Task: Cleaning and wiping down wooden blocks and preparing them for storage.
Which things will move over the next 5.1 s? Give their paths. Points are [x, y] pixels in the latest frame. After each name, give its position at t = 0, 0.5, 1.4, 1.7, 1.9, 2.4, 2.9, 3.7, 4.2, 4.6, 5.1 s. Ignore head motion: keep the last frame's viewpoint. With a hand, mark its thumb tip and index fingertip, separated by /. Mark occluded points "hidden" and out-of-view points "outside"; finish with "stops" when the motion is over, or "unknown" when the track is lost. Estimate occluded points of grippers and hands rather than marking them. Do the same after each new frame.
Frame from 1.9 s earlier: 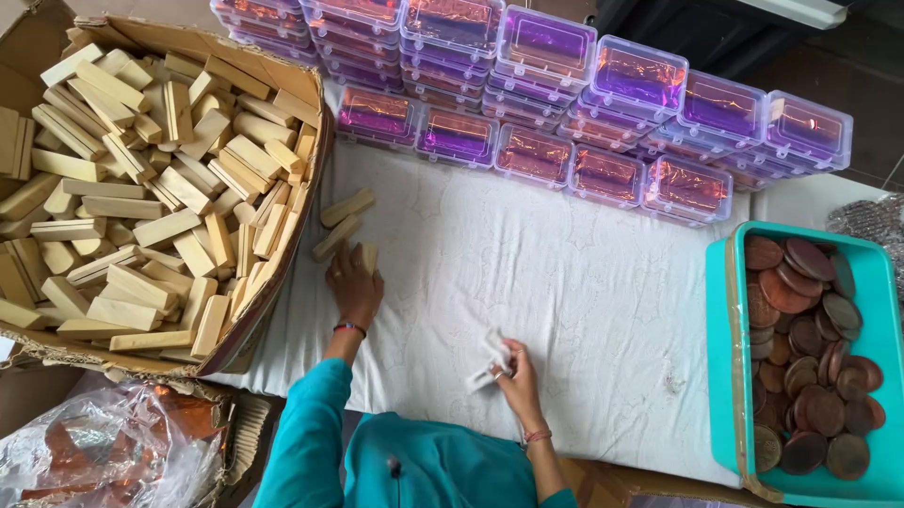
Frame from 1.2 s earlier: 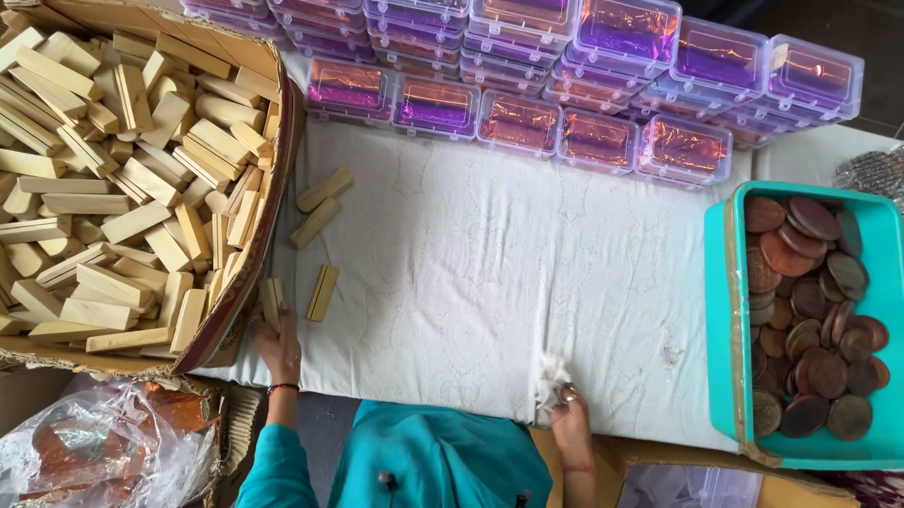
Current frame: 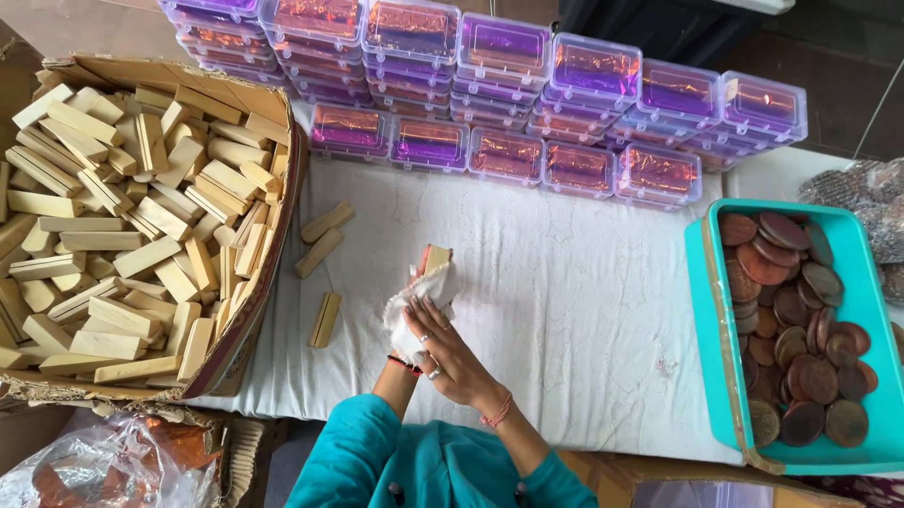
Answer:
white wiping cloth: [415, 308] [450, 304] [449, 306] [450, 313] [460, 308] [445, 310] [443, 319] [459, 317] [446, 301] [440, 312] [448, 304]
pale grooved wooden block: [435, 268] [478, 287] [426, 294] [429, 295] [440, 301] hidden hidden [427, 294] [435, 292] [441, 290] [436, 283]
left hand: [424, 282]/[446, 263] [448, 300]/[463, 276] [413, 289]/[448, 288] [431, 288]/[451, 277] [438, 300]/[460, 293] [445, 312]/[463, 298] [434, 311]/[440, 286] [430, 302]/[428, 275] [436, 307]/[447, 287] [423, 292]/[438, 272] [436, 283]/[431, 255]
right hand: [420, 345]/[410, 305] [462, 303]/[472, 277] [438, 340]/[425, 310] [445, 338]/[450, 304] [446, 326]/[456, 287] [461, 315]/[458, 279] [439, 328]/[435, 291] [510, 310]/[488, 287] [447, 332]/[440, 308] [451, 341]/[443, 302] [455, 334]/[455, 297]

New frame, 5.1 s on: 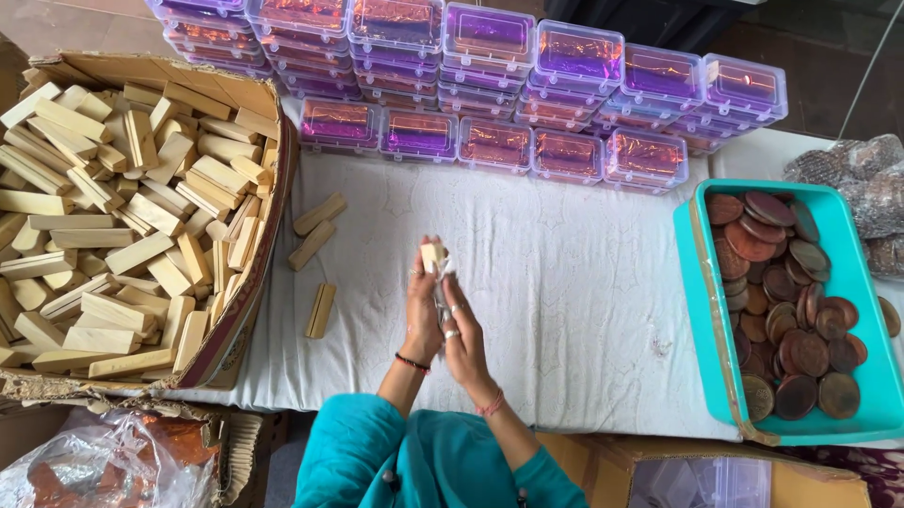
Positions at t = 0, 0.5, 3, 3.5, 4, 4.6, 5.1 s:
white wiping cloth: [444, 285] [448, 279] [476, 314] [472, 297] [443, 280] [463, 288] [457, 286]
pale grooved wooden block: [431, 265] [441, 272] [461, 296] [451, 279] [442, 263] hidden hidden
right hand: [451, 314]/[450, 278] [454, 302]/[457, 265] [477, 296]/[460, 281] [480, 305]/[470, 282] [450, 312]/[464, 275] [471, 298]/[476, 266] [453, 310]/[454, 270]

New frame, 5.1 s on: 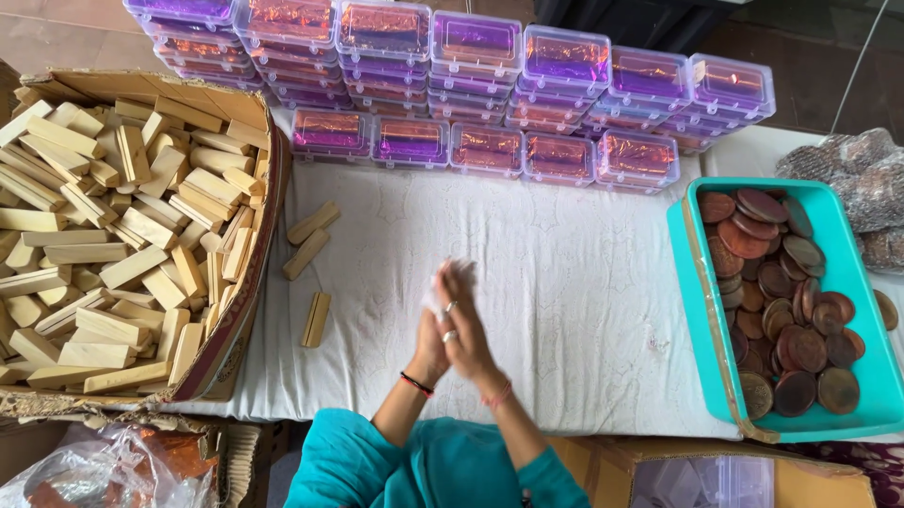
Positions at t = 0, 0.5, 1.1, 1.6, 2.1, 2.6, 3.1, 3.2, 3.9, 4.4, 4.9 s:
white wiping cloth: [449, 286] [453, 301] [460, 294] [455, 290] [461, 294] [468, 292] [439, 307] [440, 300] [437, 310] [444, 306] [445, 320]
pale grooved wooden block: hidden hidden [449, 286] hidden hidden hidden hidden hidden [434, 275] [446, 279] [432, 286]
left hand: [433, 290]/[448, 271] [438, 294]/[458, 274] [443, 293]/[465, 283] [461, 301]/[472, 279] [459, 299]/[471, 288] [453, 299]/[468, 285] [448, 299]/[448, 275] [449, 298]/[448, 279] [425, 284]/[447, 271] [442, 294]/[451, 282] [412, 279]/[449, 273]
right hand: [446, 311]/[446, 271] [452, 299]/[458, 260] [463, 303]/[459, 265] [455, 303]/[459, 264] [471, 290]/[483, 254] [477, 289]/[486, 257] [451, 304]/[456, 265] [451, 298]/[457, 259] [443, 314]/[456, 277] [459, 299]/[459, 271] [453, 314]/[452, 311]

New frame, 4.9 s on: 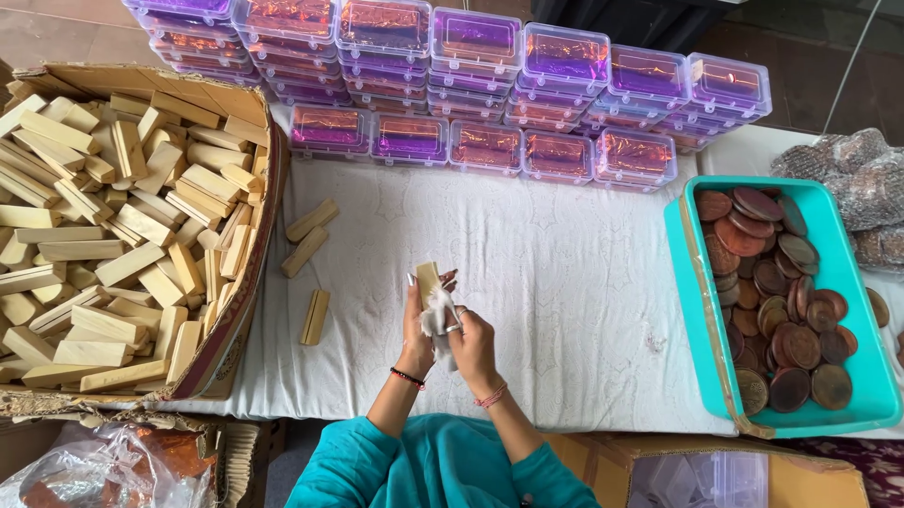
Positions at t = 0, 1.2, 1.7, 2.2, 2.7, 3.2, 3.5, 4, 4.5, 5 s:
white wiping cloth: [441, 320] [479, 294] [425, 318] [435, 285] [425, 290] [424, 298] [436, 293] [436, 287] [429, 294] [442, 295]
pale grooved wooden block: [428, 286] [440, 306] [425, 290] [421, 288] [417, 286] [413, 285] hidden hidden hidden [445, 323]
left hand: [408, 280]/[445, 274] [435, 290]/[458, 302] [408, 281]/[425, 275] [426, 294]/[447, 278] [421, 287]/[444, 266] [405, 286]/[421, 260] [418, 285]/[429, 260] [400, 287]/[439, 272] [415, 288]/[439, 274] [429, 297]/[451, 285]
right hand: [449, 314]/[448, 311] [476, 299]/[471, 290] [441, 331]/[428, 322] [447, 300]/[447, 266] [431, 306]/[432, 267] [431, 320]/[432, 303] [447, 305]/[449, 277] [443, 311]/[436, 279] [445, 308]/[445, 281] [458, 302]/[457, 270]

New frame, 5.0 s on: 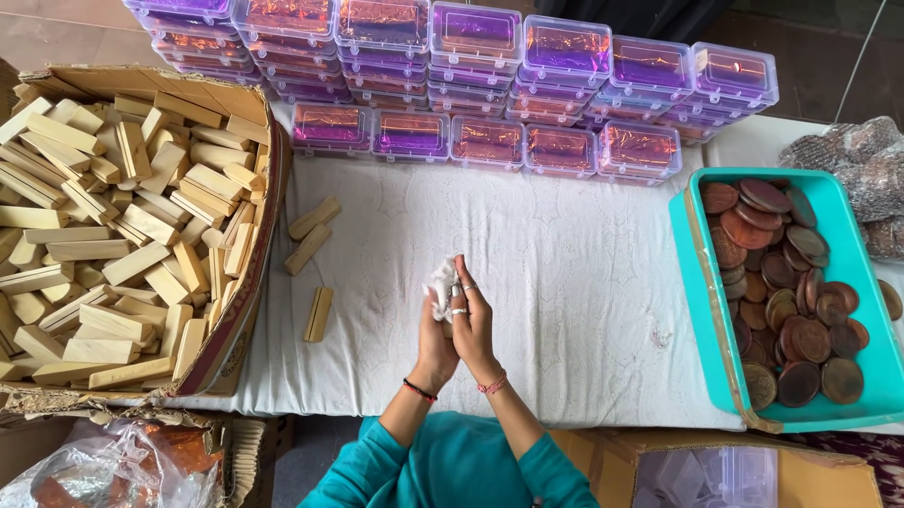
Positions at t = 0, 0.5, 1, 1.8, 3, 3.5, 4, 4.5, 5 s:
white wiping cloth: [442, 289] [426, 308] [431, 312] [441, 287] [499, 301] [484, 280] [463, 277] [448, 242] [446, 263]
pale grooved wooden block: [446, 317] [431, 287] [425, 280] [438, 275] [421, 203] [413, 215] stops
pale grooved wooden block: [318, 313] [318, 313] [318, 313] [318, 313] [318, 313] [321, 303] [457, 290] [465, 297] [474, 305]
left hand: [430, 292]/[452, 280] [418, 291]/[426, 266] [409, 277]/[431, 266] [435, 292]/[452, 282] [418, 236]/[414, 209] [327, 311]/[317, 289] [448, 287]/[456, 269] [439, 270]/[456, 266] [433, 272]/[451, 258]
right hand: [458, 296]/[457, 264] [441, 311]/[437, 279] [431, 334]/[423, 303] [441, 313]/[443, 274] [512, 283]/[503, 285] [513, 273]/[495, 264] [465, 286]/[463, 256] [460, 255]/[461, 217] [463, 274]/[456, 232]

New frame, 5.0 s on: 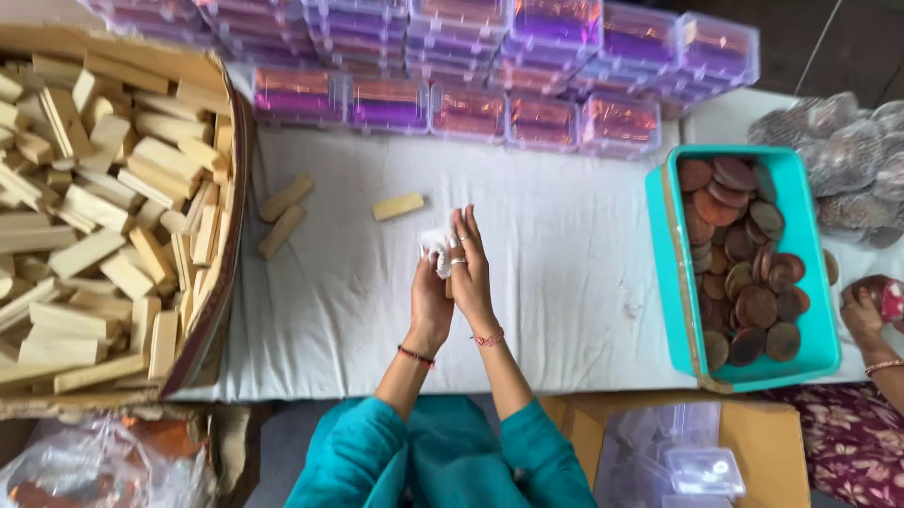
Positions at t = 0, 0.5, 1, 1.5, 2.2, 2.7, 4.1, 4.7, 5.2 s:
white wiping cloth: [439, 247] [458, 256] [500, 209] [470, 219] [445, 262] [447, 239] [442, 258] [429, 261] [432, 267]
pale grooved wooden block: [466, 287] [475, 296] [495, 238] [468, 205] [431, 218] hidden [433, 224] [419, 228] [427, 230]
left hand: [424, 254]/[442, 238] [441, 259]/[461, 240] [481, 215]/[487, 196] [458, 217]/[462, 197] [434, 224]/[431, 206] [428, 231]/[455, 215] [412, 227]/[445, 206] [410, 226]/[416, 203] [415, 226]/[427, 203]
right hand: [457, 257]/[449, 215] [477, 257]/[465, 217] [496, 210]/[500, 174] [476, 225]/[476, 182] [452, 277]/[453, 232] [460, 242]/[449, 217] [457, 254]/[454, 220] [447, 281]/[433, 250] [442, 282]/[430, 253]

